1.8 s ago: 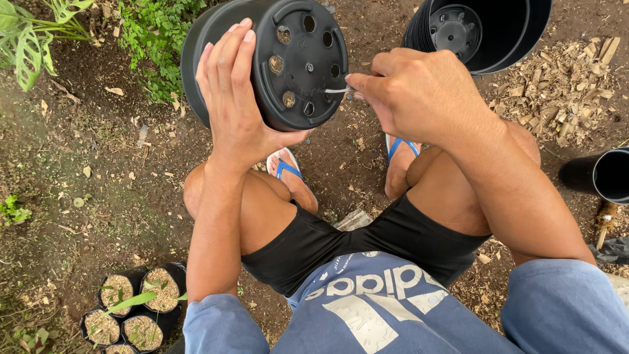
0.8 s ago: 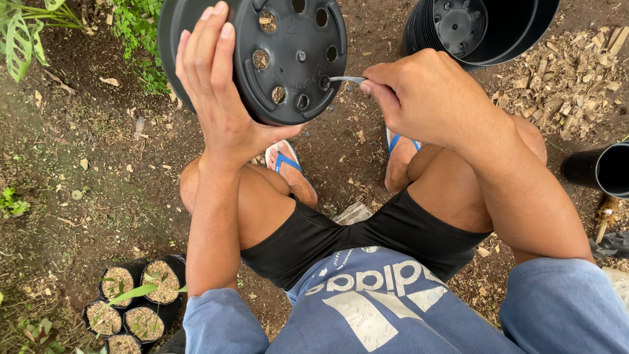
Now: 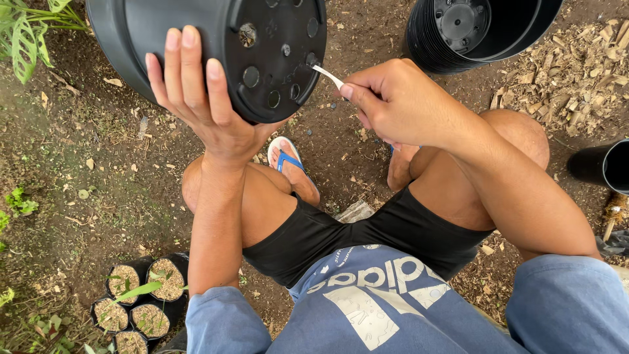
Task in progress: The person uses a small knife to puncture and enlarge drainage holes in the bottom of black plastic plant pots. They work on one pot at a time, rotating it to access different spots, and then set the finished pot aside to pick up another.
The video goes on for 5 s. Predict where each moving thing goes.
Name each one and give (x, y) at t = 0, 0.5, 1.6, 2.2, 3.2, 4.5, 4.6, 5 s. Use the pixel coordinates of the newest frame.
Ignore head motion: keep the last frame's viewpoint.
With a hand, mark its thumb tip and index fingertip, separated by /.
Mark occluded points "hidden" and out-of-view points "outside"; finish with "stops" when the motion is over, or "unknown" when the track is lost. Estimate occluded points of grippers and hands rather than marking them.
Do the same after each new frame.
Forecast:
black plastic plant pot: (214, 47) (197, 39) (222, 31) (220, 23) (184, 35) (218, 45) (217, 43) (212, 33)
small black-handled knife: (354, 95) (353, 106) (368, 40) (390, 16) (349, 106) (364, 105) (362, 96) (369, 57)
left hand: (299, 97)/(215, 64) (281, 85)/(220, 81) (310, 82)/(194, 62) (303, 77)/(170, 50) (271, 91)/(231, 98) (275, 96)/(263, 94) (284, 93)/(260, 85) (299, 74)/(182, 56)
right hand: (344, 90)/(341, 106) (338, 84)/(328, 107) (329, 75)/(342, 48) (355, 51)/(374, 25) (342, 62)/(314, 94) (340, 103)/(339, 114) (343, 97)/(347, 91) (356, 61)/(362, 53)

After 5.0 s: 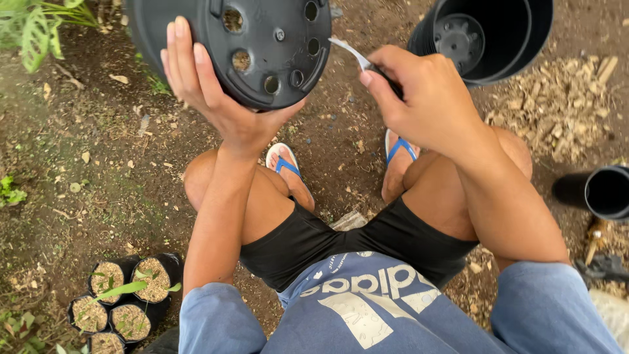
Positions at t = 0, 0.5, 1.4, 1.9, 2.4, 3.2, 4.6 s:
black plastic plant pot: (234, 39) (229, 43) (209, 51) (193, 49) (210, 54) (229, 47) (235, 46)
small black-handled knife: (375, 73) (354, 86) (356, 123) (366, 122) (366, 108) (358, 124) (351, 122)
left hand: (309, 83)/(205, 58) (307, 84)/(210, 43) (282, 83)/(247, 74) (280, 75)/(218, 75) (287, 83)/(238, 83) (293, 101)/(268, 90) (304, 90)/(260, 76)
right hand: (364, 76)/(369, 69) (351, 90)/(342, 73) (345, 96)/(318, 116) (353, 96)/(326, 118) (356, 83)/(328, 107) (344, 117)/(328, 118) (344, 133)/(339, 112)

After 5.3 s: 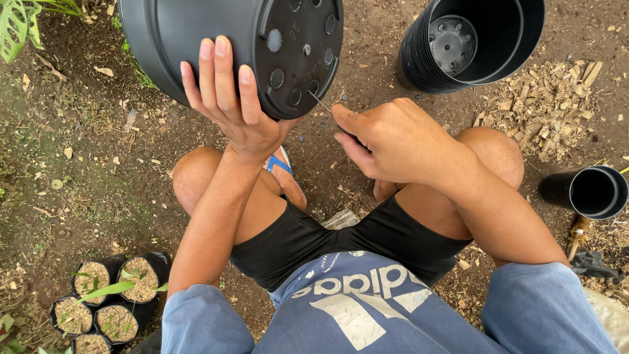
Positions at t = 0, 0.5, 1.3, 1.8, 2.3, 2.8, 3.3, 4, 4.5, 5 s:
black plastic plant pot: (234, 47) (232, 47) (226, 44) (212, 43) (208, 42) (204, 42) (209, 34) (200, 44) (203, 42) (232, 20)
small black-handled knife: (342, 124) (349, 125) (356, 123) (367, 136) (361, 130) (353, 127) (356, 92) (335, 96) (336, 121) (371, 62)
left hand: (311, 95)/(248, 71) (313, 90)/(233, 68) (284, 101)/(255, 88) (277, 101)/(246, 89) (283, 93)/(241, 82) (281, 87)/(242, 75) (294, 70)/(162, 44) (286, 71)/(194, 56) (294, 70)/(218, 65) (284, 70)/(137, 2)
right hand: (339, 140)/(332, 113) (341, 137)/(333, 111) (352, 130)/(352, 130) (345, 115)/(321, 134) (344, 109)/(319, 126) (337, 101)/(309, 120) (351, 78)/(326, 73) (333, 103)/(324, 96) (330, 94)/(299, 115) (375, 47)/(356, 55)

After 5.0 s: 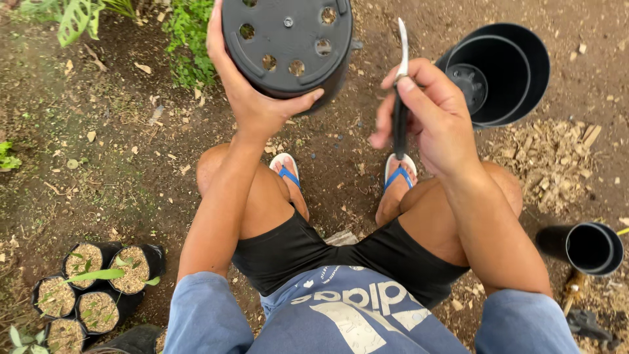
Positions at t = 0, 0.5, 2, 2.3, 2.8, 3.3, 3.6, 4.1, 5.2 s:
black plastic plant pot: (287, 41) (310, 44) outside (339, 11) (329, 19) (335, 31) (331, 34) (334, 40) (330, 45)
small black-handled knife: (401, 93) (420, 94) (450, 44) (442, 32) (405, 59) (372, 80) (367, 99) (374, 100) (374, 64)
left hand: (322, 89)/(213, 15) (341, 98)/(258, 19) outside outside outside (277, 18)/(324, 19) (278, 26)/(321, 21) (284, 30)/(321, 28) (290, 36)/(312, 40)
right hand: (407, 81)/(389, 85) (390, 53)/(390, 49) (402, 31)/outside (395, 41)/outside (378, 57)/(404, 43) (370, 68)/(359, 84) (367, 72)/(356, 95) (367, 77)/(344, 84) (381, 77)/(380, 48)

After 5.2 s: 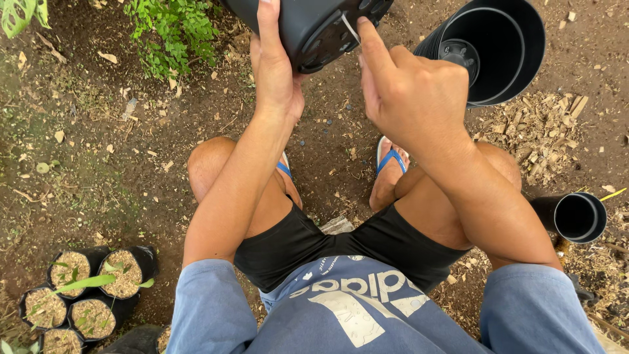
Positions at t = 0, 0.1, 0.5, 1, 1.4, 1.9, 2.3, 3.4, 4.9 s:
black plastic plant pot: (310, 22) (308, 23) (304, 24) (300, 24) (306, 25) (310, 24) (295, 14) outside (290, 1)
small black-handled knife: (360, 43) (352, 50) (374, 46) (359, 86) (358, 61) (369, 80) (371, 69) (386, 12) (363, 62)
left hand: (265, 14)/(289, 16) (264, 14)/(282, 18) (268, 8)/(278, 13) (270, 12)/(271, 7) (270, 13)/(277, 8) (272, 11)/(292, 9) outside outside outside
right hand: (368, 57)/(365, 24) (354, 63)/(353, 28) (364, 52)/(372, 34) (349, 57)/(323, 87) (352, 53)/(335, 74) (372, 41)/(338, 67) (370, 42)/(345, 68) (382, 17)/(384, 2) (365, 35)/(331, 58)

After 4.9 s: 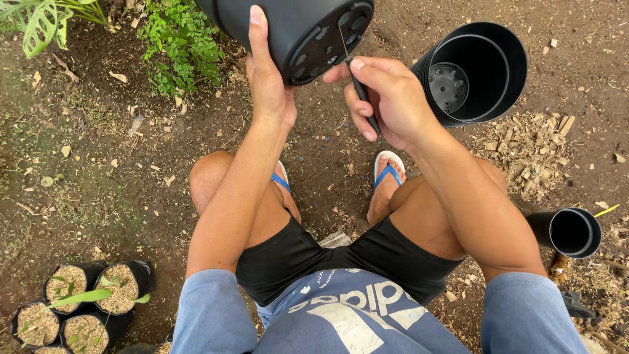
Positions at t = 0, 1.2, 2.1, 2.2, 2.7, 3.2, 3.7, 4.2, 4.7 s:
black plastic plant pot: (291, 29) (292, 30) (296, 38) (294, 38) (294, 38) (338, 50) (332, 49) (330, 51) (319, 39)
small black-handled knife: (358, 84) (379, 80) (367, 83) (361, 74) (390, 44) (438, 42) (412, 51) (410, 63) (416, 33)
left hand: (251, 22)/(282, 18) (256, 32)/(284, 23) (262, 36)/(279, 28) (262, 35)/(279, 28) (242, 18)/(290, 20) (282, 17)/(320, 30) (272, 18)/(321, 31) (263, 20)/(312, 33) (242, 20)/(296, 24)
right hand: (359, 60)/(328, 80) (371, 56)/(352, 73) (358, 73)/(351, 82) (353, 80)/(360, 90) (380, 50)/(384, 45) (395, 0)/(411, 16) (378, 27)/(412, 35) (390, 12)/(400, 21) (388, 12)/(420, 26)

